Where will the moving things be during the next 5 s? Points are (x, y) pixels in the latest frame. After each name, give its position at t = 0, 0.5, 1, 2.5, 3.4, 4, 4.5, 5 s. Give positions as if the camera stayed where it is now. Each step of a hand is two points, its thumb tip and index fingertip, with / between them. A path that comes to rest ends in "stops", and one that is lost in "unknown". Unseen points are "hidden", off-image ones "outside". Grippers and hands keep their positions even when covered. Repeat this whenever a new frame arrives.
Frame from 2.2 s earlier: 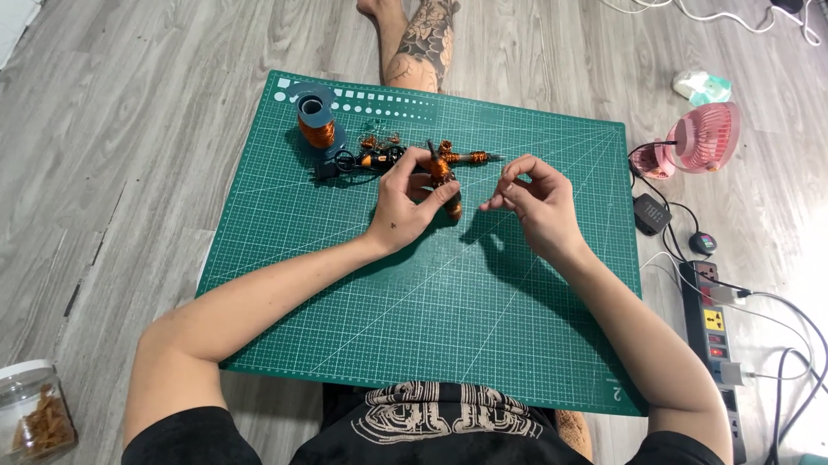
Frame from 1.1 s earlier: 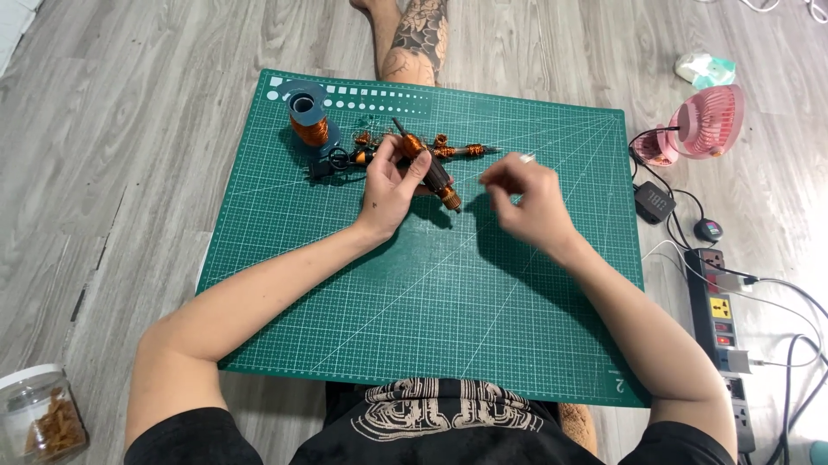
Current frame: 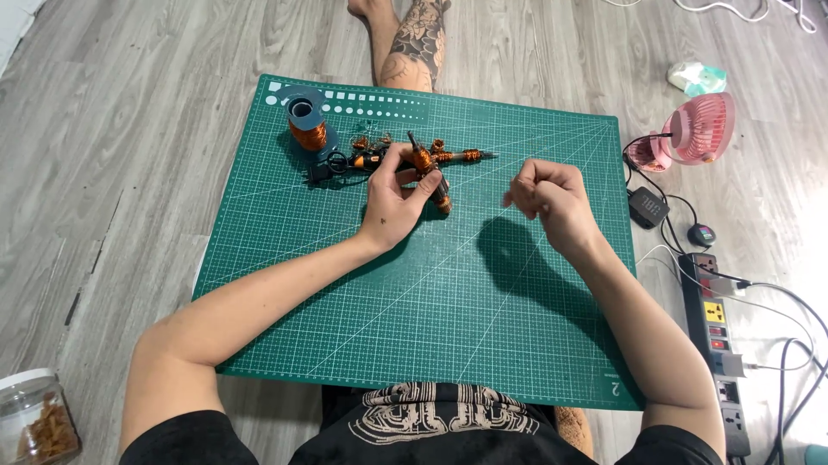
copper-wound motor armature: (430, 176) (419, 169) (423, 172) (433, 181) (440, 203) (447, 219) stops
left hand: (441, 170)/(427, 161) (411, 151)/(407, 155) (418, 155)/(408, 156) (445, 179)/(440, 153) (462, 205)/(467, 185) (463, 232)/(471, 209) (458, 233)/(465, 205) (459, 228)/(472, 211)
right hand: (530, 201)/(537, 202) (497, 228)/(489, 232) (463, 260)/(456, 262) (506, 180)/(523, 175) (484, 198)/(471, 199) (481, 195)/(479, 196) (480, 200)/(478, 197) (479, 204)/(475, 198)

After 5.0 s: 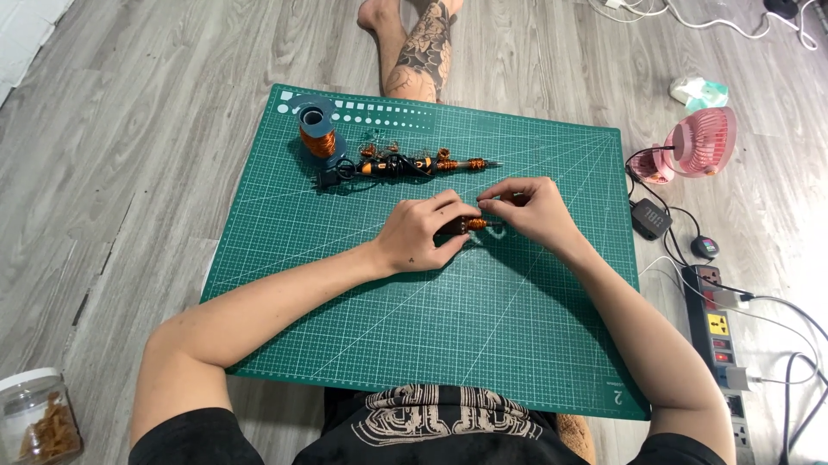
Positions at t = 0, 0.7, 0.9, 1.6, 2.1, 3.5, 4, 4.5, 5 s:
copper-wound motor armature: (453, 226) (447, 212) (448, 217) (446, 216) (441, 212) (438, 191) (441, 195) (443, 206) (441, 202)
left hand: (464, 232)/(477, 215) (461, 218)/(468, 199) (462, 222)/(468, 204) (468, 221)/(471, 202) (464, 214)/(459, 199) (459, 192)/(458, 169) (448, 192)/(462, 172) (457, 205)/(474, 188) (453, 203)/(454, 184)
right hand: (484, 208)/(481, 202) (481, 209)/(476, 207) (482, 204)/(480, 202) (478, 208)/(477, 204) (474, 214)/(469, 211) (471, 207)/(463, 198) (479, 197)/(472, 199) (484, 203)/(481, 207) (483, 201)/(480, 204)

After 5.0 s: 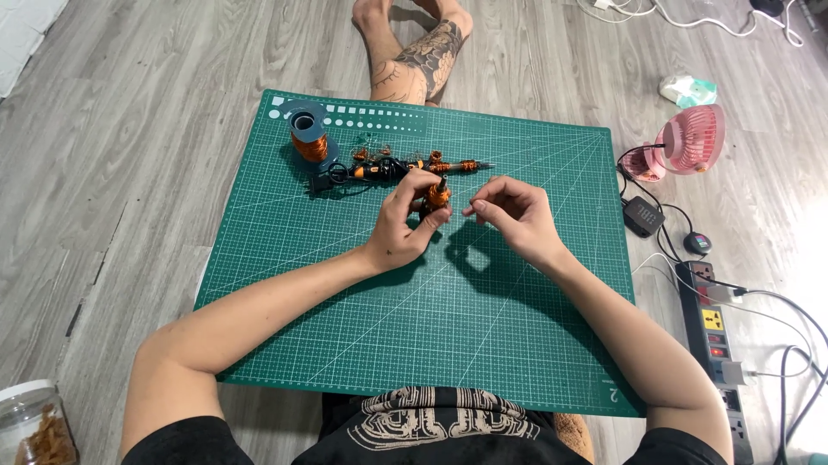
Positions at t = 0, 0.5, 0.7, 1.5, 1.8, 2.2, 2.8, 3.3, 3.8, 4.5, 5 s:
copper-wound motor armature: (432, 203) (433, 198) (435, 198) (428, 189) (427, 187) stops
left hand: (444, 204)/(445, 185) (438, 198)/(448, 175) (436, 201)/(447, 174) (440, 190)/(427, 165) (437, 185)/(422, 166) (434, 182)/(421, 169) (429, 176)/(414, 165) (419, 167)/(407, 160) (424, 171)/(413, 164) (432, 179)/(419, 168) (424, 170)/(413, 164)
right hand: (474, 202)/(471, 204) (472, 205)/(470, 206) (476, 202)/(473, 202) (452, 230)/(451, 223) (447, 235)/(444, 228) (469, 215)/(467, 211) (461, 240)/(452, 237) (469, 224)/(468, 216) (471, 218)/(492, 212) (501, 182)/(504, 162) (475, 245)/(455, 236)

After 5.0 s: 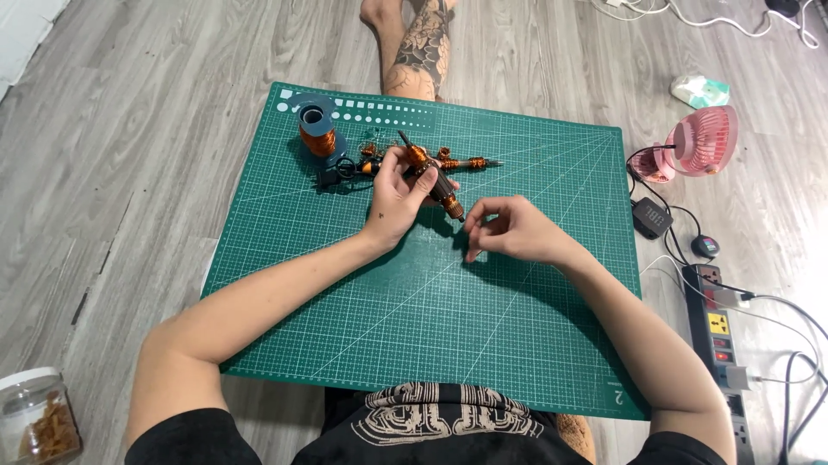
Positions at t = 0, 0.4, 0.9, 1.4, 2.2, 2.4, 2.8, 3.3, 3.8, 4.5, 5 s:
right hand: (484, 243)/(464, 234) (523, 178)/(512, 168) (489, 214)/(485, 204) (474, 239)/(463, 226) (491, 233)/(476, 226) (515, 213)/(503, 206) (487, 232)/(475, 249) (488, 236)/(482, 236) (509, 213)/(503, 213) (475, 227)/(470, 218) (487, 201)/(487, 197)

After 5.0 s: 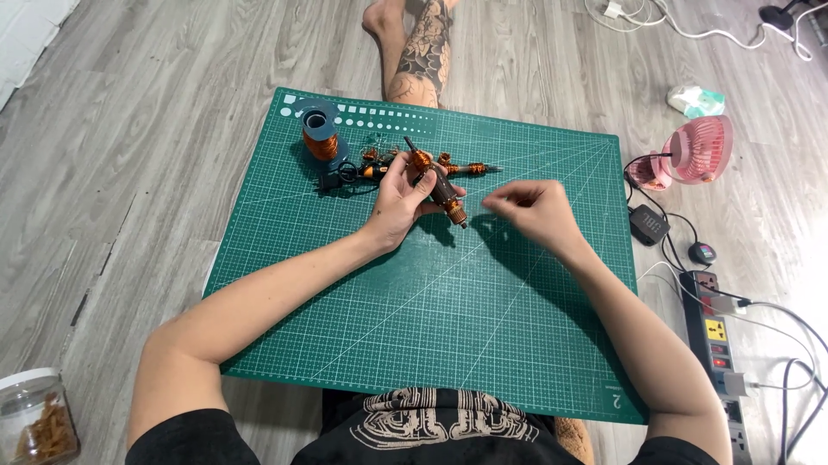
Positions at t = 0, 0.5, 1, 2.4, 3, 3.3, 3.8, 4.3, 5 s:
copper-wound motor armature: (437, 183) (434, 182) (432, 178) (444, 189) (437, 185) (434, 183) (421, 174) (396, 170) (424, 183)
left hand: (432, 171)/(430, 160) (434, 172)/(424, 161) (429, 166)/(420, 160) (447, 181)/(442, 165) (446, 183)/(433, 163) (441, 178)/(427, 164) (433, 174)/(424, 156) (408, 161)/(397, 147) (442, 178)/(436, 162)
right hand: (489, 205)/(489, 202) (466, 242)/(471, 245) (470, 233)/(468, 235) (503, 186)/(503, 184) (508, 183)/(507, 185) (497, 212)/(497, 210) (582, 138)/(572, 164) (566, 151)/(567, 155) (482, 204)/(493, 153)

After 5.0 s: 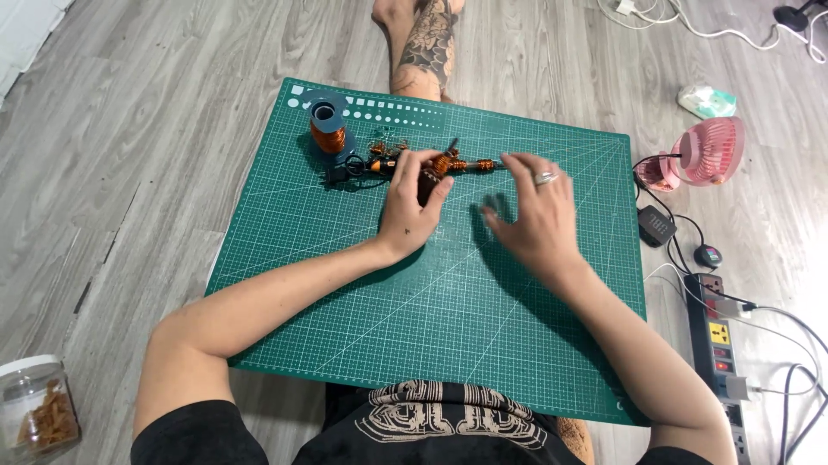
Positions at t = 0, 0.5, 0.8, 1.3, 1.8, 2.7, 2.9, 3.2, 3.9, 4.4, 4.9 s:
copper-wound motor armature: (432, 180) (446, 192) (447, 195) (454, 211) (462, 227) (462, 230) (457, 219) (458, 222) (451, 207) (461, 233) (455, 216)
left hand: (451, 175)/(446, 159) (464, 195)/(462, 175) (463, 198)/(462, 177) (471, 218)/(476, 197) (471, 231)/(491, 211) (473, 233)/(482, 215) (471, 222)/(481, 206) (467, 224)/(476, 209) (461, 211)/(470, 191) (469, 232)/(487, 217) (463, 218)/(472, 201)
right hand: (490, 203)/(503, 151) (476, 206)/(479, 191) (493, 204)/(486, 198) (490, 201)/(479, 205) (490, 203)/(496, 200) (494, 201)/(497, 199) (491, 209)/(490, 207) (491, 210)/(487, 214) (486, 218)/(484, 215) (489, 211)/(492, 210) (489, 209)/(487, 216)

